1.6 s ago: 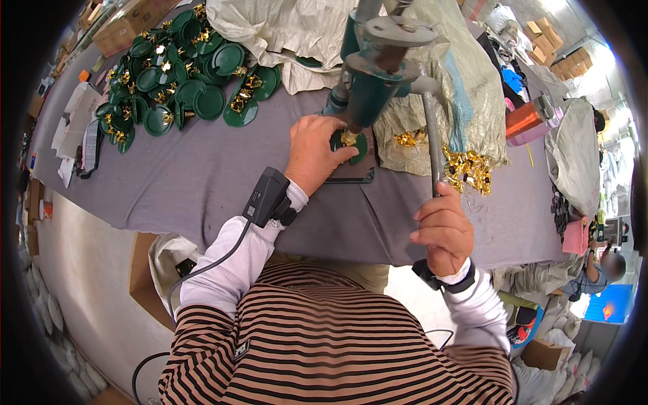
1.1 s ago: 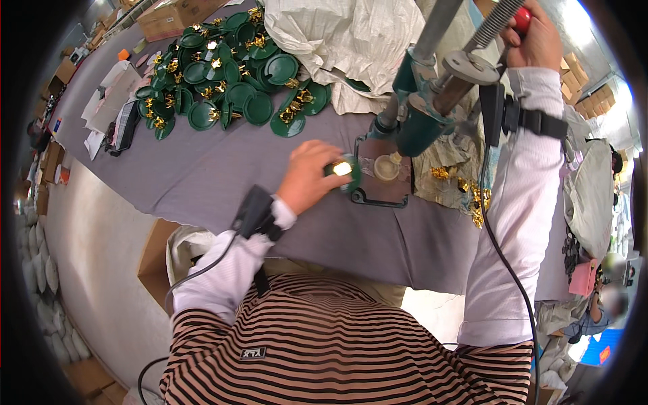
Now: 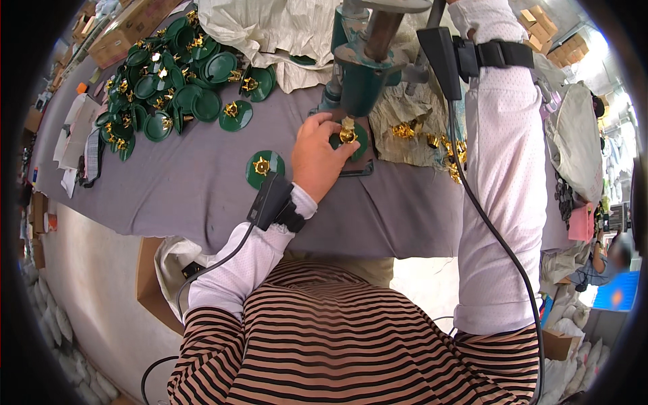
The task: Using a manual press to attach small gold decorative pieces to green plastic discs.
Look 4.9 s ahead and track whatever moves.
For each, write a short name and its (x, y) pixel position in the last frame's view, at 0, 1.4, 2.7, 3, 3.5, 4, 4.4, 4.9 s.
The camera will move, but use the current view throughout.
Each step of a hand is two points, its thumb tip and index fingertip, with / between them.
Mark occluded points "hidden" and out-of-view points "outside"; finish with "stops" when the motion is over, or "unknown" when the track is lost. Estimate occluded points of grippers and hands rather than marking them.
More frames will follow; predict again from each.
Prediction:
press lever with red knob: (436, 14) (438, 17) (435, 15) (445, 15) (439, 119) (439, 1) (441, 8) (437, 10)
green disc with gold piece: (349, 140) (278, 144) hidden hidden hidden hidden hidden hidden
green disc with gold piece: (235, 114) (235, 114) (322, 141) (347, 133) (344, 135) (262, 175) (257, 172) (257, 172)
green disc with gold piece: (257, 83) (257, 83) (257, 83) (257, 83) (257, 83) (257, 83) (257, 83) (326, 143)
left hand: (352, 144)/(339, 129) (289, 140)/(285, 119) (317, 141)/(310, 114) (348, 135)/(334, 101) (342, 138)/(333, 104) (266, 171)/(265, 145) (230, 86)/(233, 74) (319, 143)/(323, 119)

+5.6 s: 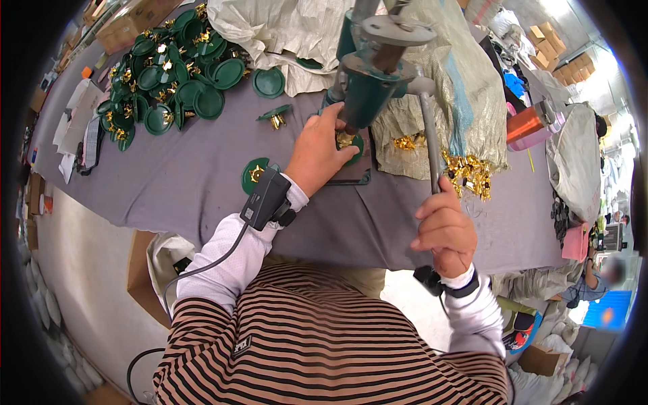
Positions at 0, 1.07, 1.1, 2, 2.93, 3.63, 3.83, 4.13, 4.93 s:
press lever with red knob: (432, 152) (447, 29) (448, 26) (443, 25) (460, 33) (456, 34) (447, 28) (439, 36) (456, 102)
green disc with gold piece: (257, 175) (172, 271) (170, 277) hidden hidden hidden hidden hidden hidden
green disc with gold piece: (348, 146) (171, 266) (171, 270) hidden hidden hidden hidden hidden hidden
green disc with gold piece: (274, 115) (274, 115) (274, 115) (347, 143) (295, 152) (248, 162) stops
green disc with gold piece: (268, 82) (268, 82) (268, 82) (268, 82) (268, 82) (271, 116) (263, 119) (322, 143) (340, 142)
left hand: (354, 150)/(339, 108) (181, 253)/(179, 239) (175, 257)/(175, 240) (352, 149)/(341, 132) (308, 162)/(302, 142) (264, 135)/(272, 116) (268, 127)/(263, 108) (322, 148)/(325, 119) (348, 149)/(337, 121)
right hand: (431, 239)/(417, 244) outside outside outside outside outside outside outside (578, 157)/(531, 140)

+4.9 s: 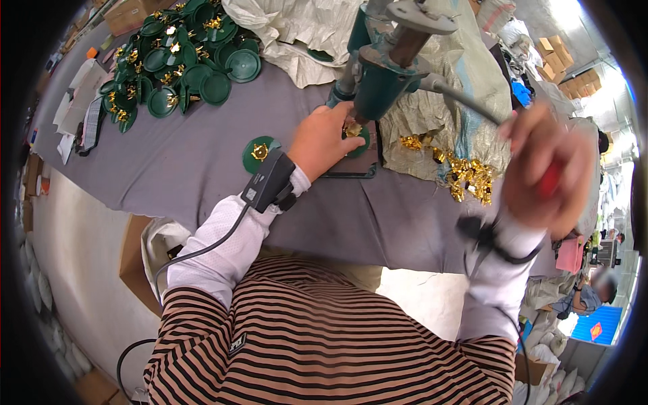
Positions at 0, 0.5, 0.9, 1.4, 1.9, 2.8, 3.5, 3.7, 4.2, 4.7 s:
press lever with red knob: (481, 109) (468, 34) (483, 29) (473, 36) (461, 39) (474, 111) (475, 35) (470, 37) (464, 28) (448, 154)
green disc with gold piece: (260, 154) (267, 164) (171, 227) hidden hidden hidden hidden hidden hidden hidden
green disc with gold piece: (353, 137) (272, 152) (166, 222) hidden hidden hidden hidden hidden hidden hidden
green disc with gold piece: hidden (184, 96) (184, 96) (177, 97) (315, 134) (354, 138) (261, 163) stops
green disc with gold piece: (215, 87) (215, 87) (215, 87) (215, 87) (215, 87) (215, 87) (228, 86) (304, 108) (358, 137) (362, 137)
left hand: (359, 144)/(351, 115) (272, 158)/(272, 139) (170, 229)/(168, 216) (190, 94)/(181, 92) (310, 143)/(313, 105) (356, 139)/(351, 99) (227, 108)/(233, 102) (295, 125)/(299, 99) (354, 138)/(345, 123) (364, 150)/(360, 109)
right hand: (590, 177)/(550, 155) outside outside outside outside (568, 188)/(523, 184) outside outside outside (439, 237)/(428, 238)

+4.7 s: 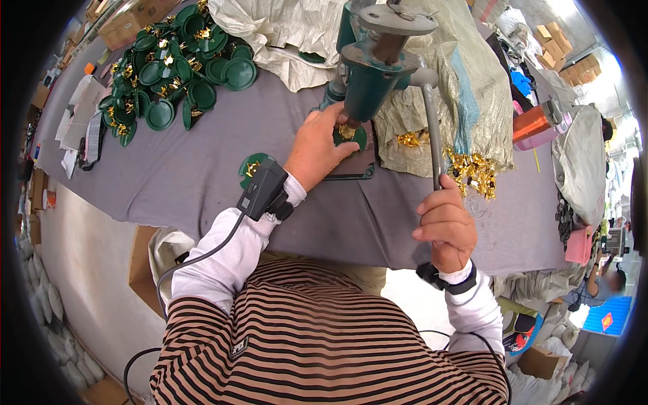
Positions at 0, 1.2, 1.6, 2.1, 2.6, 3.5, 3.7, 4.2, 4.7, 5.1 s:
press lever with red knob: (435, 147) (444, 22) (444, 17) (460, 12) (457, 21) (470, 96) (433, 141) (457, 13) (445, 19) (446, 21)
green disc with gold piece: (254, 170) (254, 170) (243, 197) hidden hidden hidden hidden hidden hidden hidden
green disc with gold piece: (349, 138) (325, 159) (253, 178) hidden hidden hidden hidden hidden hidden hidden
green disc with gold piece: hidden (187, 115) (187, 115) (187, 115) (205, 149) (339, 137) (347, 137) (297, 152) (248, 174) (248, 174)
green disc with gold piece: hidden (183, 109) (183, 109) (183, 109) (183, 109) (183, 109) (183, 109) (183, 109) (229, 108) (341, 136)
left hand: (355, 150)/(347, 109) (324, 152)/(315, 117) (245, 187)/(241, 174) (197, 129)/(193, 92) (198, 147)/(192, 133) (346, 141)/(332, 126) (353, 137)/(341, 111) (306, 151)/(298, 127) (241, 126)/(244, 110) (347, 141)/(338, 123)

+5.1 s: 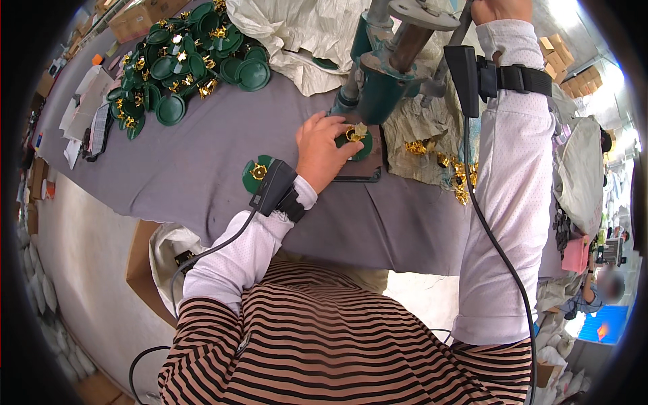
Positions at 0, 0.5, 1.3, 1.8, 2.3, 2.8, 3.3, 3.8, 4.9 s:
press lever with red knob: (459, 35) (441, 149) (465, 33) (487, 46) (506, 79) (489, 58) (482, 52) (510, 69) (458, 38)
green disc with gold piece: (259, 174) (259, 174) (265, 188) (149, 262) hidden hidden hidden hidden hidden
green disc with gold piece: (355, 141) (356, 138) (250, 185) (137, 244) hidden hidden hidden hidden hidden
pile of green discs with gold pieces: (177, 65) (177, 65) (177, 65) (177, 65) (197, 68) (193, 67) (181, 78) (204, 86) (201, 77)
left hand: (357, 147)/(348, 128) (358, 153)/(350, 112) (268, 182)/(268, 165) (153, 246)/(154, 234) (140, 53)/(134, 59) (169, 61)/(159, 58) (161, 74)/(155, 69) (132, 98)/(134, 97) (226, 108)/(219, 84)
right hand: outside (438, 232)/(424, 236) outside outside (549, 23)/(541, 20) outside (508, 10)/outside (548, 20)/(528, 3) outside

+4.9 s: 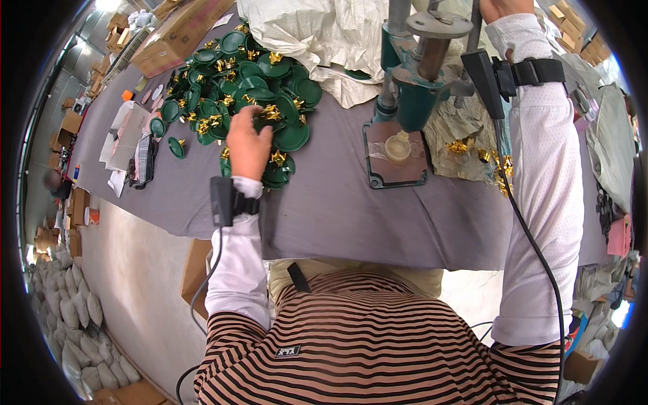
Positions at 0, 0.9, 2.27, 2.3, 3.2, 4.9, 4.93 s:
press lever with red knob: (474, 32) (509, 82) (474, 32) (474, 33) (479, 150) (472, 35) (472, 30)
green disc with gold piece: (266, 115) (399, 146) (333, 199) (333, 199) hidden hidden hidden
green disc with gold piece: hidden hidden (306, 111) (326, 118) (402, 144) hidden hidden
left hand: (270, 129)/(260, 107) (398, 150)/(383, 136) (306, 118)/(304, 96) (324, 127)/(322, 105) (407, 153)/(390, 120) (283, 165)/(268, 156) (283, 165)/(269, 157)
right hand: outside (596, 105)/(581, 60) outside outside (481, 228)/(470, 228) outside outside

